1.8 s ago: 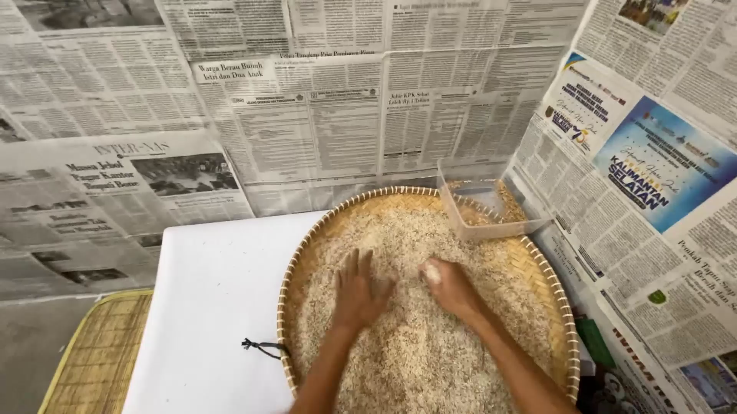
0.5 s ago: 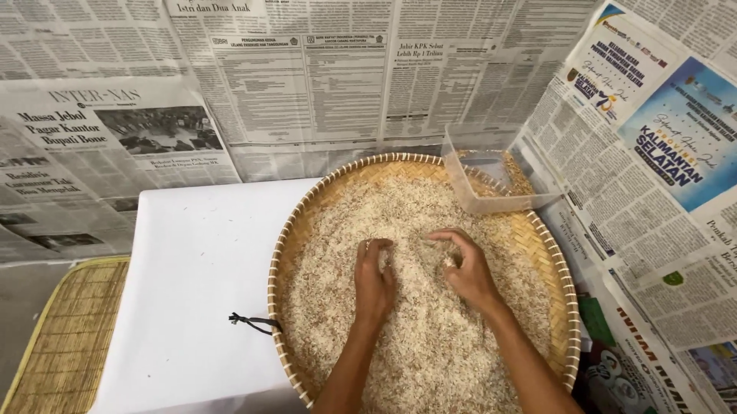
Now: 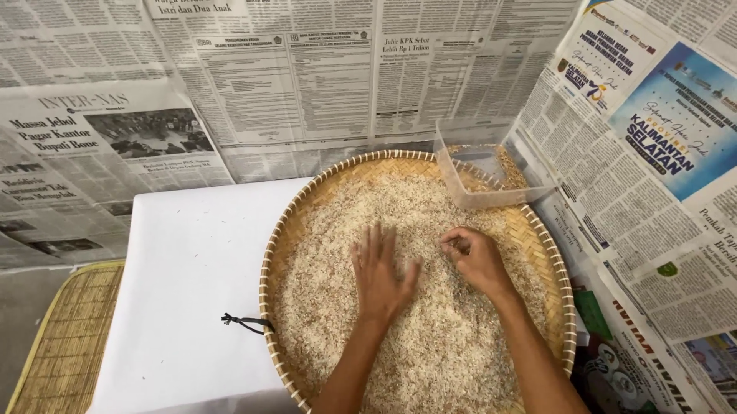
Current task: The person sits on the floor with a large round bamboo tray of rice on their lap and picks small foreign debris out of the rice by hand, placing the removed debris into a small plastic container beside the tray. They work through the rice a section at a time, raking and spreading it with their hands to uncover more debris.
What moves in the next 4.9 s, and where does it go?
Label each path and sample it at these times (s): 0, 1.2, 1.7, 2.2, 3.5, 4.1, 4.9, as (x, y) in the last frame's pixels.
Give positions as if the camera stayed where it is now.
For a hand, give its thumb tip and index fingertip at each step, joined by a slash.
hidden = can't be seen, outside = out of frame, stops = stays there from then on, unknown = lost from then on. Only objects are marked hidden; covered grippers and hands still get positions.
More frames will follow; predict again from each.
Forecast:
left hand: (416, 256)/(395, 227) (403, 259)/(411, 242) (404, 256)/(407, 242) (404, 260)/(408, 244) (405, 260)/(408, 245) (404, 261)/(408, 246) (411, 253)/(404, 237)
right hand: (448, 253)/(444, 245) (498, 181)/(495, 156) (481, 261)/(466, 211) (437, 271)/(432, 269) (445, 264)/(438, 256) (516, 165)/(512, 152) (414, 266)/(411, 237)

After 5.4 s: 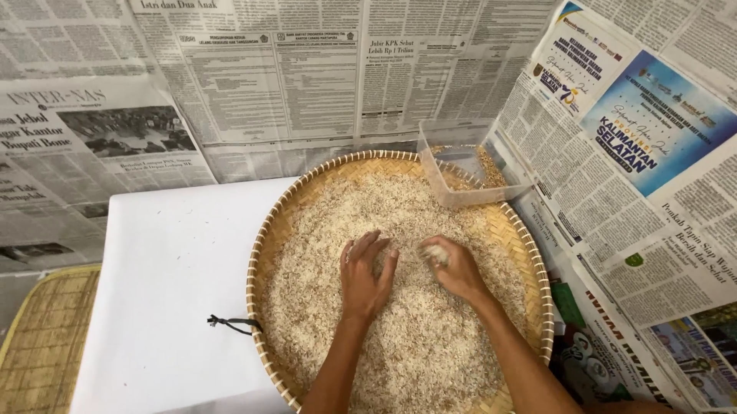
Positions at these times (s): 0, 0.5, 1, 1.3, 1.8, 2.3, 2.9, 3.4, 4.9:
left hand: (395, 250)/(388, 243) (386, 258)/(388, 247) (385, 258)/(389, 248) (385, 259)/(389, 248) (377, 256)/(384, 244) (374, 255)/(367, 235) (458, 298)/(436, 247) (366, 263)/(333, 235) (473, 288)/(460, 261)
right hand: (433, 264)/(422, 244) (438, 290)/(437, 289) (442, 297)/(432, 294) (473, 238)/(463, 226) (397, 310)/(391, 304) (422, 257)/(411, 252) (473, 239)/(471, 228) (391, 262)/(398, 250) (473, 248)/(456, 234)

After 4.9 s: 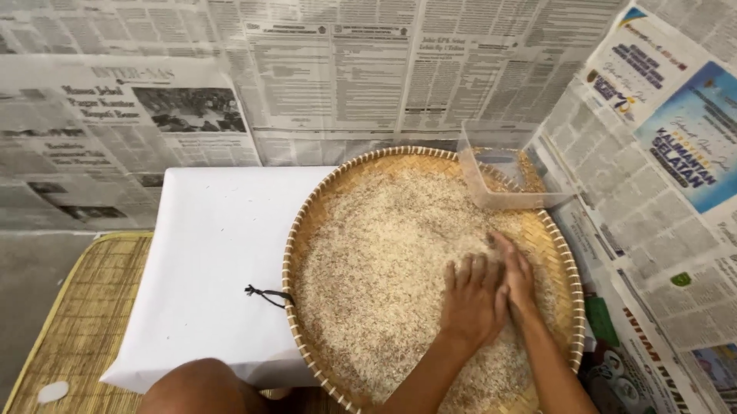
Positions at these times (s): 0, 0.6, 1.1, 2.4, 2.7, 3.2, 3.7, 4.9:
left hand: (509, 287)/(496, 259) (400, 236)/(362, 211) (475, 275)/(476, 251) (386, 262)/(393, 232) (417, 255)/(428, 238) (407, 280)/(408, 260) (404, 284)/(402, 272) (395, 277)/(394, 266)
right hand: (512, 247)/(494, 233) (501, 247)/(486, 234) (503, 244)/(482, 233) (475, 263)/(471, 259) (464, 272)/(459, 267) (462, 259)/(460, 254) (475, 226)/(472, 222) (483, 245)/(479, 240)

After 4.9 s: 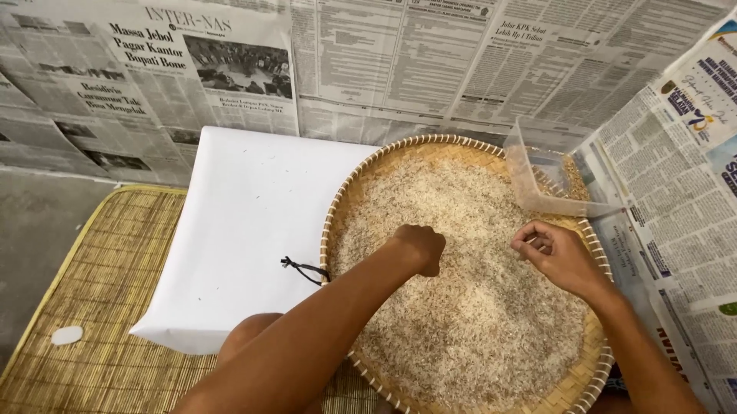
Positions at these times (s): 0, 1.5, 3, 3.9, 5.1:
left hand: (427, 269)/(425, 258) (395, 235)/(388, 215) (404, 239)/(400, 219) (414, 237)/(413, 204) (446, 189)/(440, 174)
right hand: (523, 250)/(519, 244) (428, 248)/(415, 238) (438, 235)/(439, 235) (605, 158)/(596, 143) (490, 240)/(486, 231)

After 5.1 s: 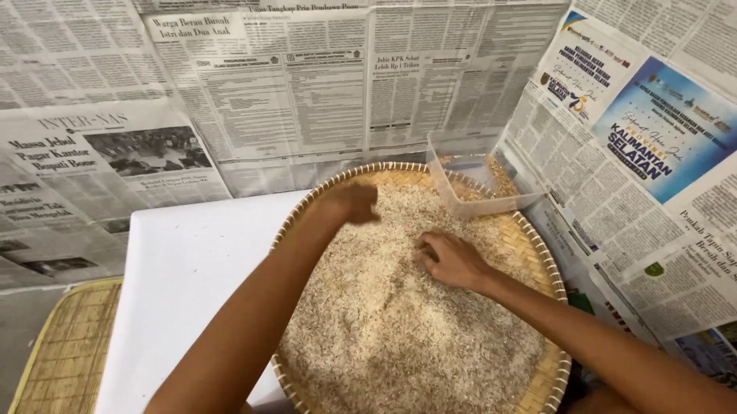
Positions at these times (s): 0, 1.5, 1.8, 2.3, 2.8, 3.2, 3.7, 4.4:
left hand: (378, 221)/(371, 207) (372, 267)/(378, 257) (372, 266)/(378, 259) (386, 289)/(365, 277) (407, 332)/(388, 289) (342, 263)/(340, 251) (411, 278)/(396, 242) (420, 338)/(441, 295)
right hand: (426, 259)/(422, 251) (424, 258)/(422, 256) (444, 210)/(444, 213) (416, 278)/(423, 260) (389, 298)/(396, 270) (454, 254)/(455, 258) (446, 260)/(448, 235) (453, 247)/(445, 243)

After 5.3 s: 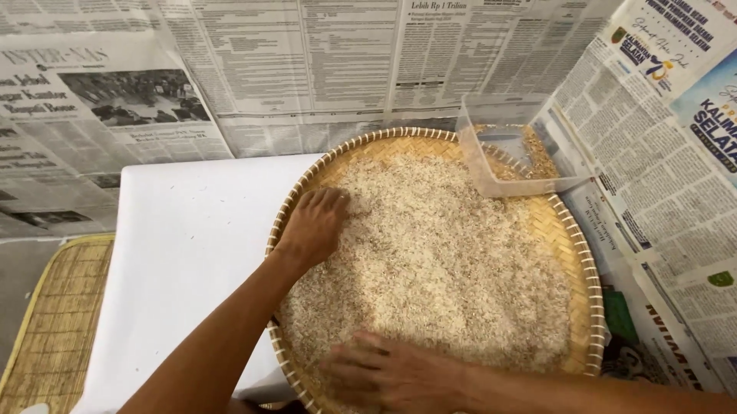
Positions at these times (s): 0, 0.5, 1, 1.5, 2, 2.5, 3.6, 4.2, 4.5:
left hand: (331, 220)/(348, 200) (365, 225)/(350, 194) (372, 241)/(375, 230) (395, 250)/(392, 248) (392, 247)/(387, 246) (394, 245)/(389, 247) (391, 239)/(386, 241) (404, 218)/(405, 225) (413, 215)/(414, 226)
right hand: outside/(329, 392) (429, 241)/(418, 219) (480, 242)/(477, 236) (450, 242)/(443, 241) (440, 247)/(440, 244) (460, 241)/(455, 236) (422, 264)/(423, 263) (450, 244)/(448, 236) (454, 240)/(452, 232)

